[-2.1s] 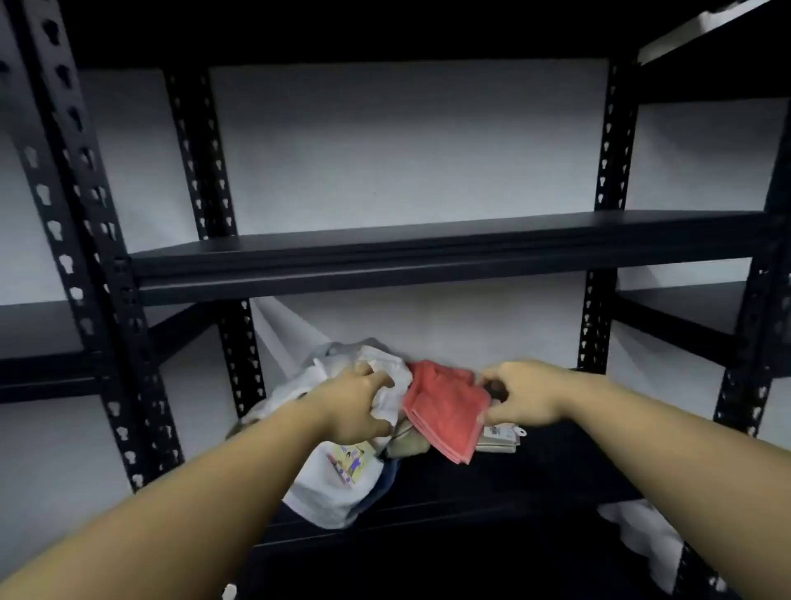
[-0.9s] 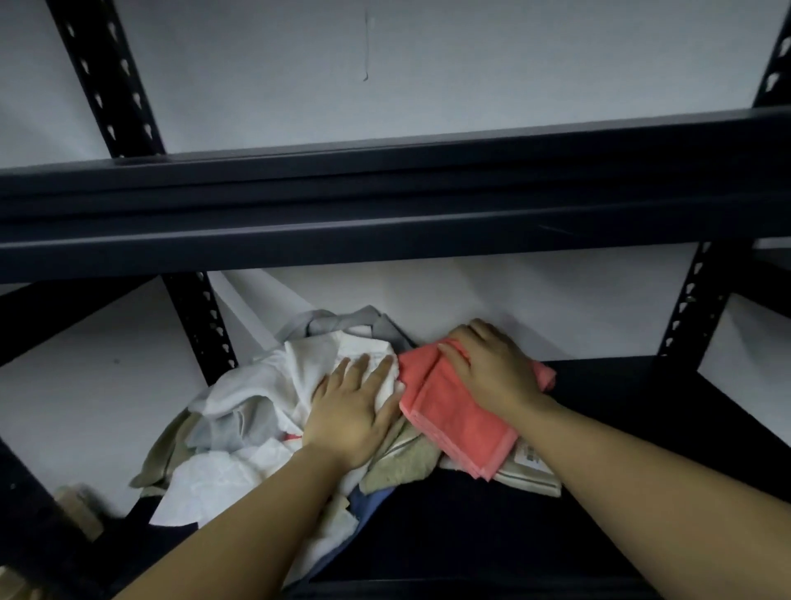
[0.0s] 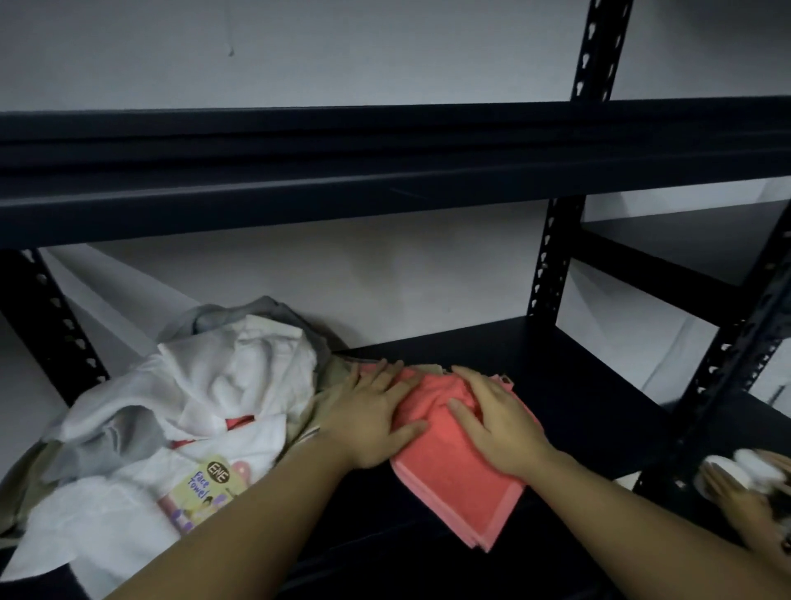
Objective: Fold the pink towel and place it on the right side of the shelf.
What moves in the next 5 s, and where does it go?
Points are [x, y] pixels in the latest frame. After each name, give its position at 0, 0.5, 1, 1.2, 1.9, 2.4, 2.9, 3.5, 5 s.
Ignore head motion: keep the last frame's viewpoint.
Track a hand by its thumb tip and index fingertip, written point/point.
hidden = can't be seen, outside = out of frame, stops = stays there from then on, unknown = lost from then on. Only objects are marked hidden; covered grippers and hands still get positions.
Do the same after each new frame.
pink striped towel: [455, 455] [464, 453] [470, 456] [481, 448] [554, 440] [555, 442] [542, 424] [487, 418] [469, 427]
left hand: [426, 421]/[418, 369] [433, 430]/[413, 404] [425, 361]/[420, 365] [462, 345]/[459, 340] [522, 327]/[518, 301] [519, 330]/[525, 325] [545, 325]/[525, 322] [451, 300]/[431, 311] [433, 427]/[418, 384]
right hand: [452, 399]/[450, 371] [461, 378]/[497, 392] [495, 371]/[504, 370] [520, 360]/[532, 359] [593, 351]/[585, 312] [588, 337]/[575, 317] [575, 302]/[557, 333] [548, 438]/[537, 434] [502, 409]/[506, 373]

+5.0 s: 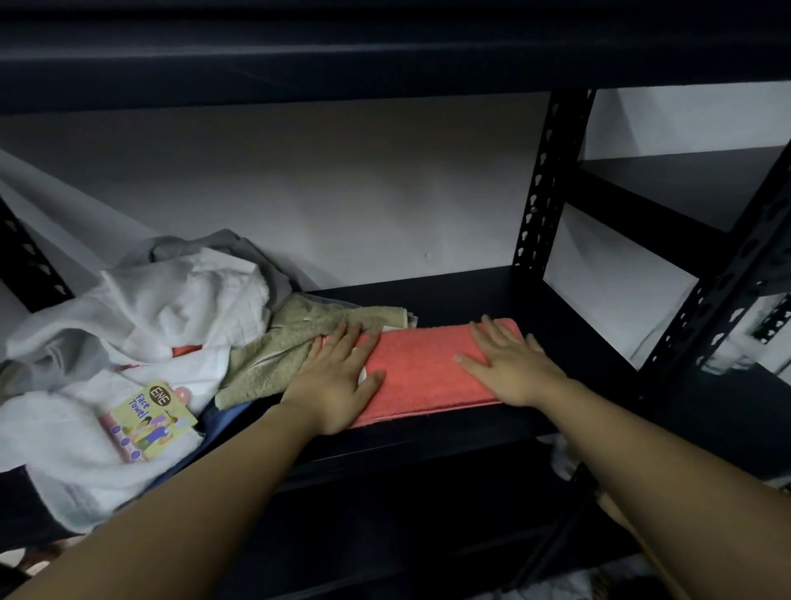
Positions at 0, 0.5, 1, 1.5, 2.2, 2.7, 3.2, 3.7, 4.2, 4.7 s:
pink striped towel: [423, 371] [425, 372] [473, 351] [482, 351] [388, 364] [392, 363] [371, 367] [357, 373] [373, 389] [438, 355]
left hand: [382, 368]/[375, 326] [393, 374]/[374, 327] [457, 391]/[468, 356] [456, 384]/[460, 352] [403, 410]/[393, 359] [402, 415]/[400, 351] [381, 374]/[372, 342] [362, 365]/[385, 328] [393, 389]/[402, 367] [436, 337]/[451, 330]
right hand: [457, 355]/[472, 321] [499, 343]/[517, 341] [530, 301]/[534, 268] [527, 301]/[508, 287] [390, 364]/[389, 340] [416, 348]/[435, 310] [379, 354]/[397, 311] [372, 420]/[402, 348] [416, 422]/[422, 380] [505, 302]/[478, 317]

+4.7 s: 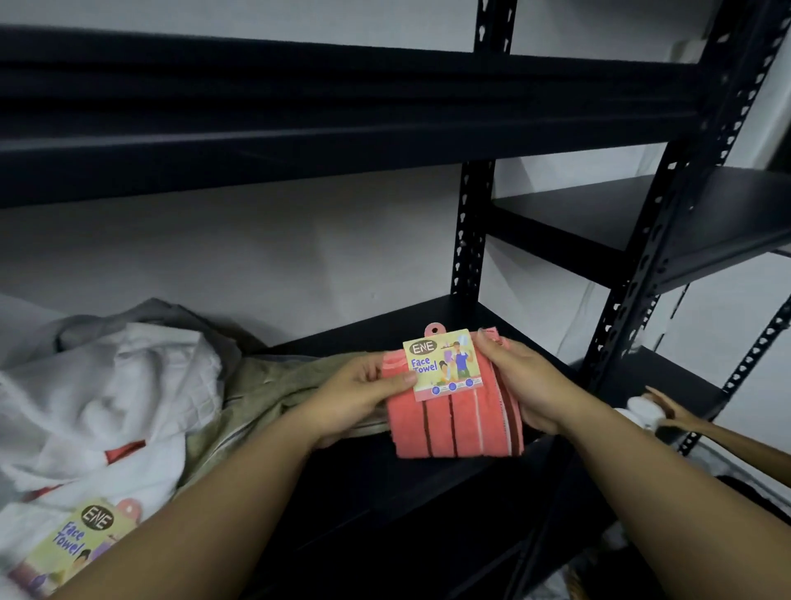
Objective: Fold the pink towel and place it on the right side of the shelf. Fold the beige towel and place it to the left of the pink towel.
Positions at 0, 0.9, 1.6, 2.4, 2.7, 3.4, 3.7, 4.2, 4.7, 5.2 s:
pink striped towel: [454, 402] [447, 349] [451, 318] [461, 315] stops
beige striped towel: [266, 396] [266, 396] [266, 396] [325, 374] [324, 357] [408, 394] [433, 426] [479, 430] [491, 440] [416, 404]
left hand: [415, 379]/[424, 368] [397, 348]/[400, 333] [377, 360]/[366, 349] [333, 308]/[321, 310] [351, 289]/[333, 276] [365, 286]/[372, 290] [387, 296]/[380, 218] [405, 277]/[416, 264] [457, 331]/[459, 300] [334, 293]/[326, 274]
right hand: [472, 335]/[448, 352] [434, 328]/[443, 302] [435, 320]/[442, 286] [373, 350]/[375, 344] [398, 275]/[399, 270] [470, 265]/[456, 253] [495, 293]/[488, 222] [514, 287]/[499, 241] [473, 296]/[476, 292] [488, 430]/[478, 428]

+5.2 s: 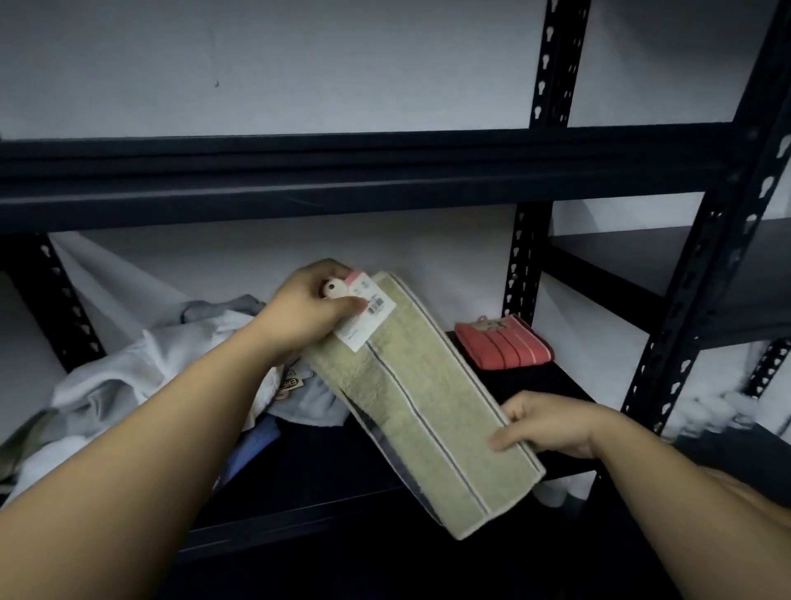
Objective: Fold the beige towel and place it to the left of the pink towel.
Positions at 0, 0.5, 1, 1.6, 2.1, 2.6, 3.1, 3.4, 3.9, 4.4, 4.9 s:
beige striped towel: [423, 406] [414, 425] [411, 430] [398, 422] [400, 419] [404, 419] [402, 419] [404, 421] [428, 429] [411, 434] [417, 434]
left hand: [364, 301]/[360, 285] [321, 409]/[310, 400] [328, 413]/[318, 397] [506, 445]/[493, 434] [498, 438]/[501, 434] [512, 443]/[510, 438] [507, 440]/[504, 432] [511, 454]/[510, 446] [420, 411]/[428, 407] [355, 420]/[354, 392] [372, 424]/[360, 394]
right hand: [492, 448]/[485, 445] [482, 377]/[487, 376] [475, 398]/[488, 382] [513, 443]/[518, 427] [514, 441]/[518, 441] [524, 436]/[520, 442] [516, 440]/[522, 441] [522, 438]/[521, 442] [492, 389]/[495, 397] [377, 433]/[385, 396] [474, 397]/[492, 393]

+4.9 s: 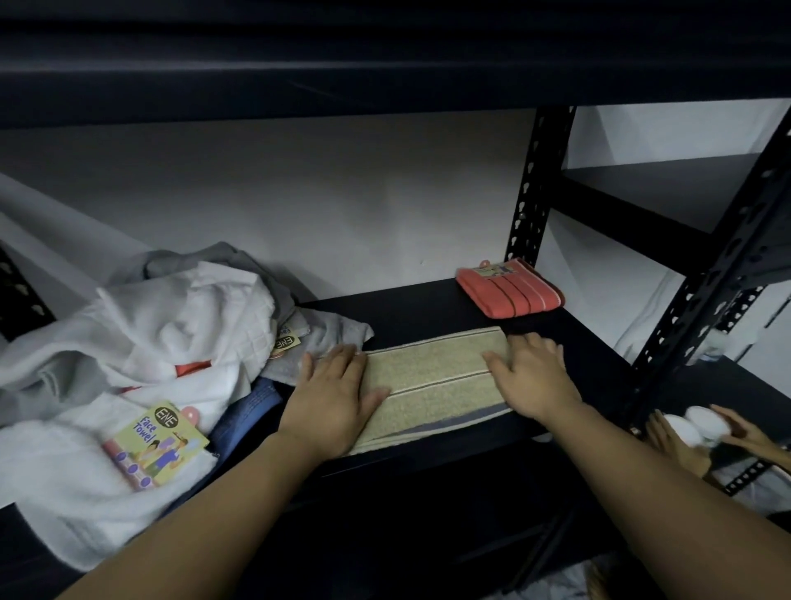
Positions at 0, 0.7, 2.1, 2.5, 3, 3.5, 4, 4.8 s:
beige striped towel: [430, 390] [481, 377] [445, 399] [443, 400] [448, 397] [451, 399] [454, 358] [431, 348]
left hand: [385, 384]/[365, 351] [459, 415]/[482, 375] [414, 446]/[404, 373] [394, 397]/[389, 365] [379, 390]/[390, 357] [396, 420]/[413, 386] [440, 317]/[425, 315] [384, 323]/[375, 303]
right hand: [490, 349]/[503, 343] [529, 317]/[530, 291] [436, 371]/[437, 341] [428, 379]/[442, 333] [386, 435]/[397, 372] [447, 395]/[433, 396] [474, 329]/[471, 317] [430, 313]/[433, 288]

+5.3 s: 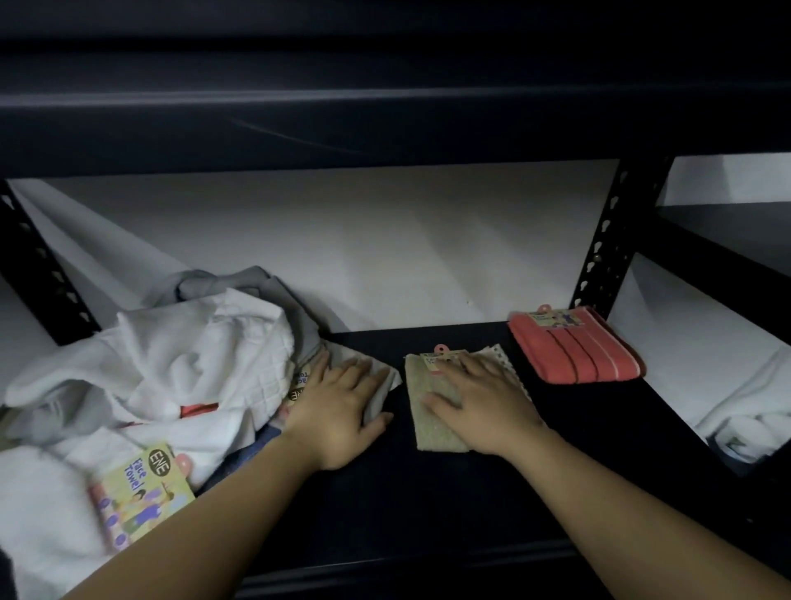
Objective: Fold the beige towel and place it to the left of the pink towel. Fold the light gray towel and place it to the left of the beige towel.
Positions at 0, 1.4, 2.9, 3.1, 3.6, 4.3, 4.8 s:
beige striped towel: [463, 400] [498, 347] stops
light gray towel: [358, 375] [324, 404] [339, 444] [364, 455] [403, 481] outside outside
left hand: [390, 413]/[384, 367] [302, 388]/[303, 346] [274, 411]/[281, 376] [277, 439]/[296, 379] [366, 470]/[369, 432] [449, 431]/[429, 413] [424, 393]/[399, 387]
right hand: [425, 393]/[437, 356] [327, 380]/[328, 354] [395, 468]/[405, 478] [429, 483]/[431, 486] [445, 496]/[452, 475] [480, 410]/[466, 398] [451, 524]/[439, 482]

